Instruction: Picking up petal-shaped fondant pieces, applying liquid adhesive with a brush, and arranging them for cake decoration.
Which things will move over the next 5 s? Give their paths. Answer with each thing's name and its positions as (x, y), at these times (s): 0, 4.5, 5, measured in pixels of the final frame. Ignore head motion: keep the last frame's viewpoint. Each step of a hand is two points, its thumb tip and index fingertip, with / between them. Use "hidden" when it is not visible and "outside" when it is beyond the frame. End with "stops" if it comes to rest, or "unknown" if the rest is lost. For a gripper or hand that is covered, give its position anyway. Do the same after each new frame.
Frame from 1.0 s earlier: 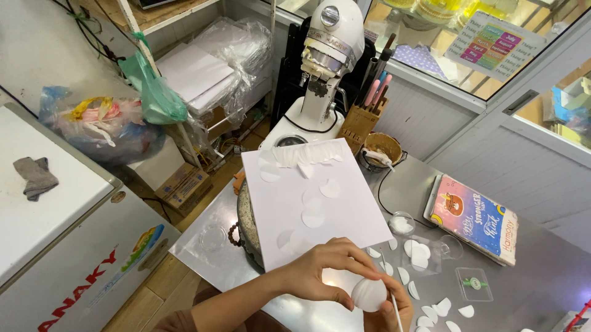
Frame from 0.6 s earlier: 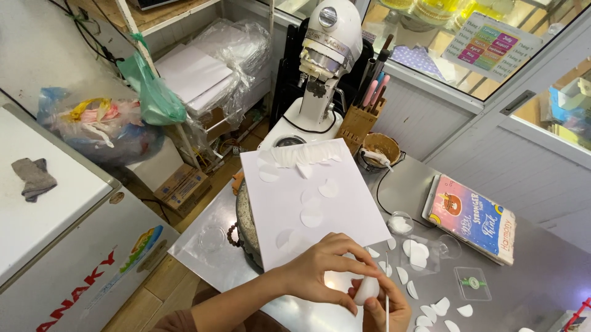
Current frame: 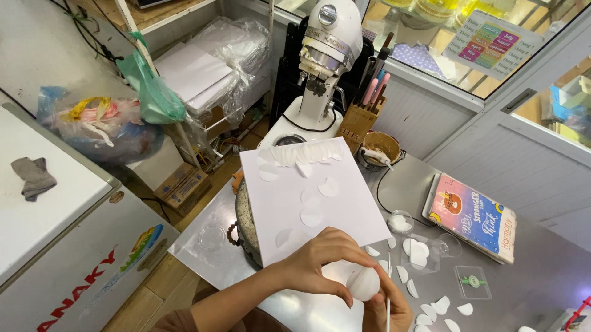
white fondant petal: (310, 196) (280, 197) (276, 203)
left hand: (353, 306)/(369, 266) (279, 191)/(281, 185) (282, 202)/(279, 198)

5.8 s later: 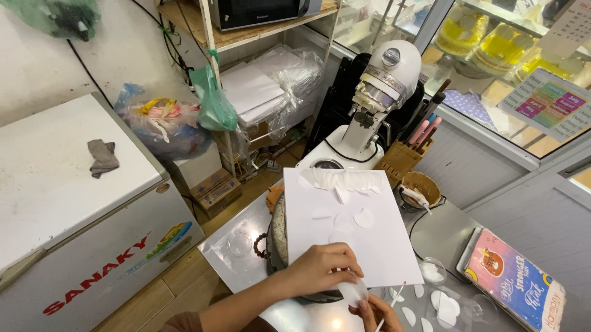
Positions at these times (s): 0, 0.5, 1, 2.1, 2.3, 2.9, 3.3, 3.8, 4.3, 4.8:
thin white paintbrush: (391, 307) (414, 318) (400, 323) (407, 323) (407, 322) (404, 331) outside outside outside (391, 295)
stack of white fondant petals: (354, 294) (380, 308) (369, 299) (373, 305) (373, 306) (388, 314) (383, 321) (383, 328) (362, 286) (345, 268)
left hand: (355, 283)/(358, 276) (326, 244)/(339, 247) (354, 265)/(353, 263) (366, 293)/(363, 289) (367, 290)/(367, 295) (372, 320)/(376, 318) outside/(382, 315) outside/(378, 315) (350, 282)/(365, 273) (332, 259)/(348, 259)
right hand: (365, 302)/(368, 297) (386, 310)/(385, 307) (381, 303)/(381, 301) (380, 310)/(384, 308) (379, 311)/(382, 310) (408, 322)/(397, 304) (388, 329)/(395, 319) outside outside (394, 289)/(396, 292)

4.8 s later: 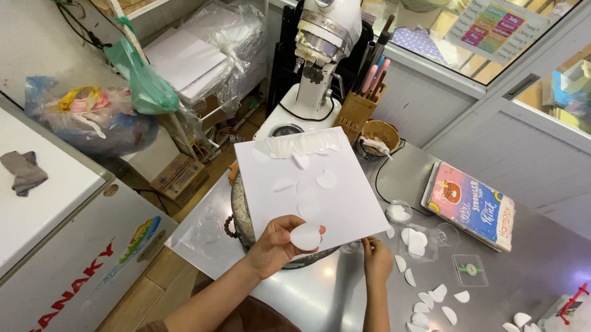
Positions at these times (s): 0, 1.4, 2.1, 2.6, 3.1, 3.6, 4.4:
thin white paintbrush: (364, 243) (375, 293) outside outside (425, 320) (404, 300) (398, 300)
stack of white fondant petals: (306, 237) (349, 281) (328, 260) (331, 259) (345, 267) (366, 282) (363, 282)
white half-round fondant petal: hidden (427, 303) (427, 303) (435, 304) (433, 287) hidden hidden
left hand: (291, 232)/(308, 227) (337, 271)/(349, 269) (318, 257)/(329, 248) (321, 255)/(331, 248) (333, 264)/(342, 254) (348, 291)/(354, 266) (347, 295)/(357, 273)
right hand: (365, 238)/(368, 239) (395, 321)/(391, 305) (406, 316)/(429, 319) (419, 309)/(434, 311) (435, 301)/(424, 287) (356, 301)/(383, 294) (353, 300)/(376, 290)

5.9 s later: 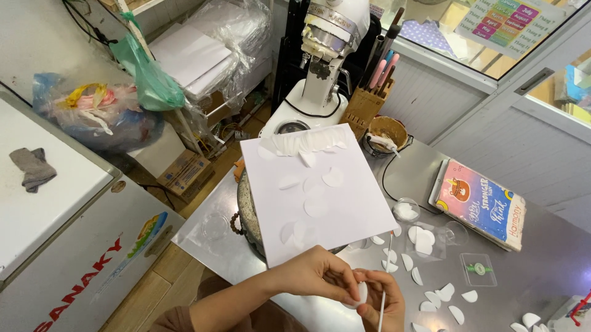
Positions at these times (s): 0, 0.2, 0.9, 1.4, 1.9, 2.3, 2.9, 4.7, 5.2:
thin white paintbrush: (385, 286) (395, 290) (431, 290) (372, 242) (395, 282) (386, 281) (384, 285) hidden (366, 248)
stack of white fondant petals: (358, 293) (362, 285) (348, 250) (336, 244) (350, 257) (354, 269) (353, 266) hidden (342, 250)
folded white fondant petal: (290, 183) (290, 183) (290, 183) (290, 183) (290, 183) (290, 183) (290, 183) (282, 183) (309, 214)
left hand: (350, 301)/(353, 295) (355, 299)/(350, 293) (343, 248)/(351, 237) (331, 237)/(339, 231) (341, 248)/(349, 247) (346, 257)/(356, 255) (344, 255)/(354, 254) (287, 181)/(283, 173) (311, 208)/(303, 208)
right hand: (361, 305)/(369, 275) (359, 297)/(379, 276) (427, 289)/(425, 262) (376, 234)/(372, 240) (427, 309)/(408, 286) (411, 307)/(395, 285) (397, 311)/(394, 292) unknown

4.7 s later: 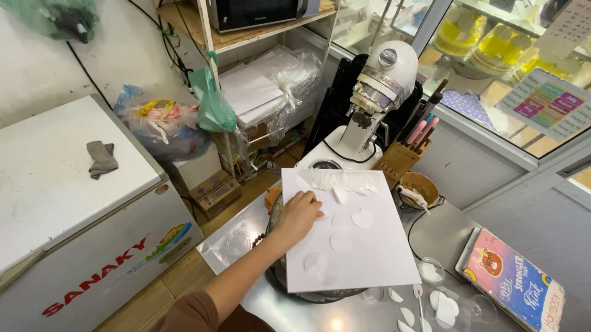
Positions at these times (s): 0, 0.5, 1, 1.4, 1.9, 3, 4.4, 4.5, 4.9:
thin white paintbrush: hidden (388, 301) (387, 298) (387, 300) (388, 300) (398, 301) stops
stack of white fondant petals: hidden (363, 298) (361, 277) (362, 277) (365, 279) (369, 275) (370, 282) (371, 283) (368, 288)
folded white fondant petal: (319, 215) (345, 249) hidden hidden hidden hidden hidden hidden hidden
left hand: (322, 214)/(319, 206) (345, 244)/(337, 242) (359, 266)/(354, 267) (360, 270)/(356, 269) (362, 277)/(357, 275) (359, 268)/(358, 265) (370, 283)/(377, 273) (368, 288)/(376, 275) (368, 296)/(376, 282)

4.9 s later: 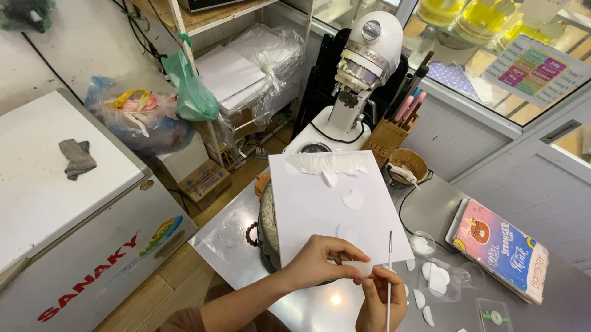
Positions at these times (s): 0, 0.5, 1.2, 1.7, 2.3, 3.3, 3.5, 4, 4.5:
stack of white fondant petals: (358, 268) (364, 272) (364, 273) (368, 283) (367, 282) (370, 289) (366, 287) stops
left hand: (359, 277)/(366, 262) (363, 272)/(362, 268) (364, 268)/(367, 262) (366, 308)/(383, 275) (365, 307)/(378, 272) (357, 296)/(373, 277) (357, 296)/(375, 287) (357, 308)/(374, 283) (361, 306)/(376, 286)
right hand: (365, 282)/(374, 273) (367, 276)/(369, 273) (366, 280)/(368, 276) (381, 288)/(375, 287) (375, 286)/(376, 287) (389, 305)/(375, 296) (379, 298)/(372, 295) (376, 297)/(373, 295) (370, 294)/(373, 293)

